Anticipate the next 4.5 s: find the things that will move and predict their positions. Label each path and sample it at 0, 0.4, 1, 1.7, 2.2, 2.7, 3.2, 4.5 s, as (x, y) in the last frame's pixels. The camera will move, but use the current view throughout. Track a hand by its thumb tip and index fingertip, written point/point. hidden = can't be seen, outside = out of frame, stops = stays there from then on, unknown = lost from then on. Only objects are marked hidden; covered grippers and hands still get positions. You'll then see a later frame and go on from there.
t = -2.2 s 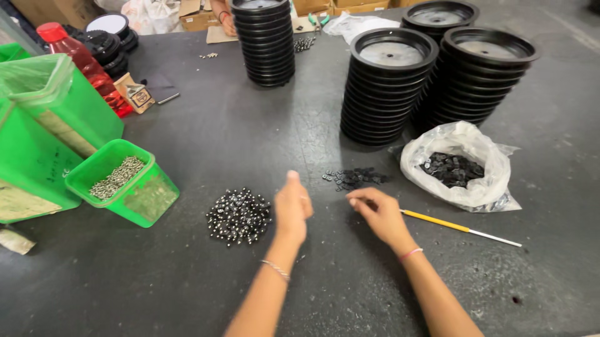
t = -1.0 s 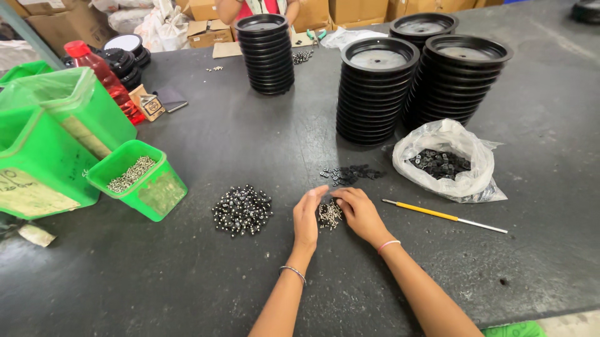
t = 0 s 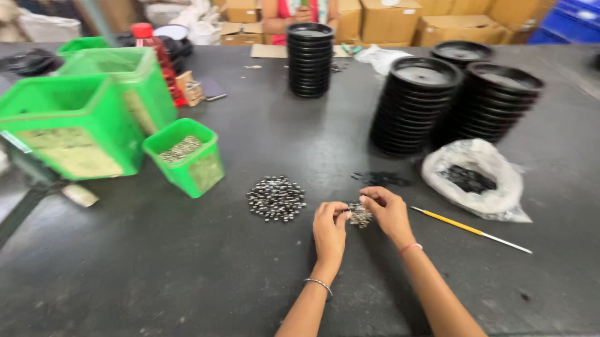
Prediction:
small black plastic piece: hidden hidden hidden hidden hidden hidden (413, 186) (353, 209)
left hand: (349, 212)/(345, 207) (254, 176)/(250, 170) (237, 171)/(241, 167) (280, 186)/(269, 170) (275, 188)/(270, 179) (267, 187)/(267, 186) (292, 193)/(293, 191) (347, 205)/(351, 198)
right hand: (358, 196)/(358, 189) (303, 182)/(304, 172) (454, 264)/(452, 257) (432, 264)/(431, 258) (422, 269)/(443, 274) (412, 255)/(420, 259) (410, 188)/(407, 179) (379, 221)/(374, 214)

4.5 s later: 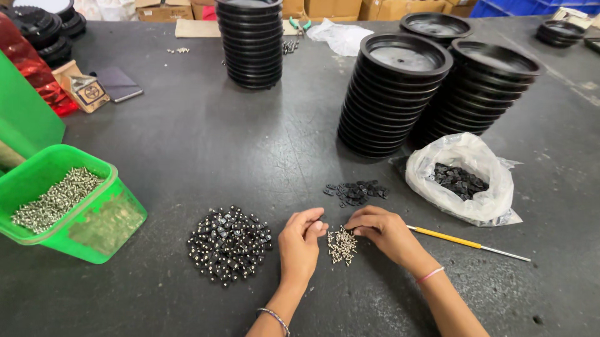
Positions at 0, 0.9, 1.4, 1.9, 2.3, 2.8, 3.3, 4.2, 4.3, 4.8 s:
small black plastic piece: (324, 225) (335, 224) (343, 226) (346, 228) (346, 228) (333, 217) (333, 217) (346, 224) stops
left hand: (317, 221)/(321, 211) (333, 227)/(332, 220) (340, 231)/(339, 226) (341, 232)/(341, 226) (341, 232)/(342, 227) (329, 218)/(331, 215) (331, 222)/(335, 211) (344, 230)/(343, 226) stops

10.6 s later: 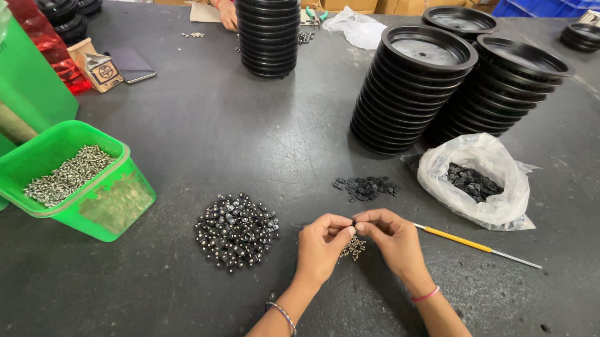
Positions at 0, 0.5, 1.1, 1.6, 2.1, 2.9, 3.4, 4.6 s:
yellow-handled thin metal tool: (475, 245) (475, 245) (475, 245) (475, 245) (475, 245) (475, 245) (475, 245) (406, 229)
small black plastic piece: (353, 224) (356, 228) (350, 223) (350, 229) (350, 229) (342, 221) (337, 223) (315, 212)
small silver screw: (355, 225) (356, 227) (351, 224) (351, 229) (350, 229) (342, 223) (337, 225) (316, 212)
left hand: (351, 230)/(351, 226) (353, 233)/(352, 231) (347, 227)/(347, 224) (348, 232)/(348, 229) (349, 233)/(346, 231) (338, 225)/(336, 220) (332, 227)/(332, 224) (314, 214)/(318, 208)
right hand: (362, 226)/(359, 219) (365, 229)/(359, 223) (358, 228)/(353, 219) (354, 227)/(354, 225) (354, 228)/(353, 226) (349, 225)/(346, 214) stops

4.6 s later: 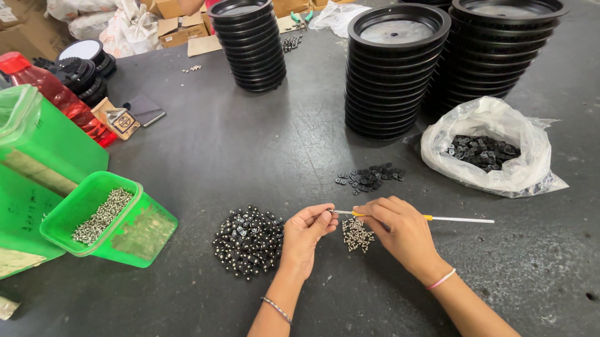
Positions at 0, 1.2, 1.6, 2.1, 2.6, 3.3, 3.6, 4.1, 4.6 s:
left hand: (328, 214)/(332, 207) (333, 218)/(335, 213) (333, 220)/(337, 215) (334, 222)/(338, 217) (334, 221)/(337, 218) (329, 215)/(335, 208) stops

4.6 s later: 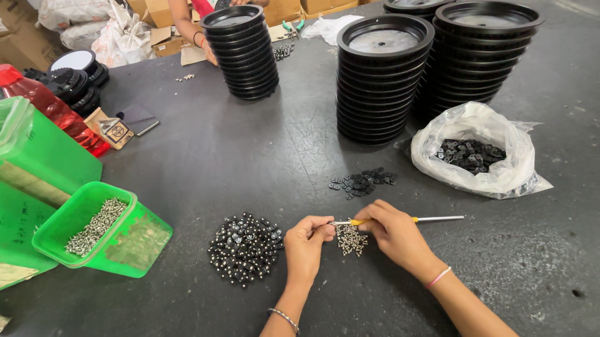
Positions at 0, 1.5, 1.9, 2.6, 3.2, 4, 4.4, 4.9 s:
yellow-handled thin metal tool: (397, 220) (393, 219) (393, 218) (394, 218) (394, 218) (459, 212) stops
small black plastic piece: hidden hidden hidden hidden hidden hidden (368, 183) (352, 201)
left hand: (331, 226)/(332, 218) (326, 224)/(328, 218) (328, 222)/(330, 217) (329, 223)/(330, 217) (329, 223)/(330, 218) (282, 238)/(263, 214) (305, 222)/(279, 200) (334, 223)/(329, 211)
right hand: (364, 226)/(361, 220) (367, 219)/(367, 213) (369, 220)/(370, 211) (372, 217)/(369, 204) (370, 210)/(370, 202) (408, 188)/(408, 183) (373, 193)/(368, 184) (358, 204)/(353, 199)

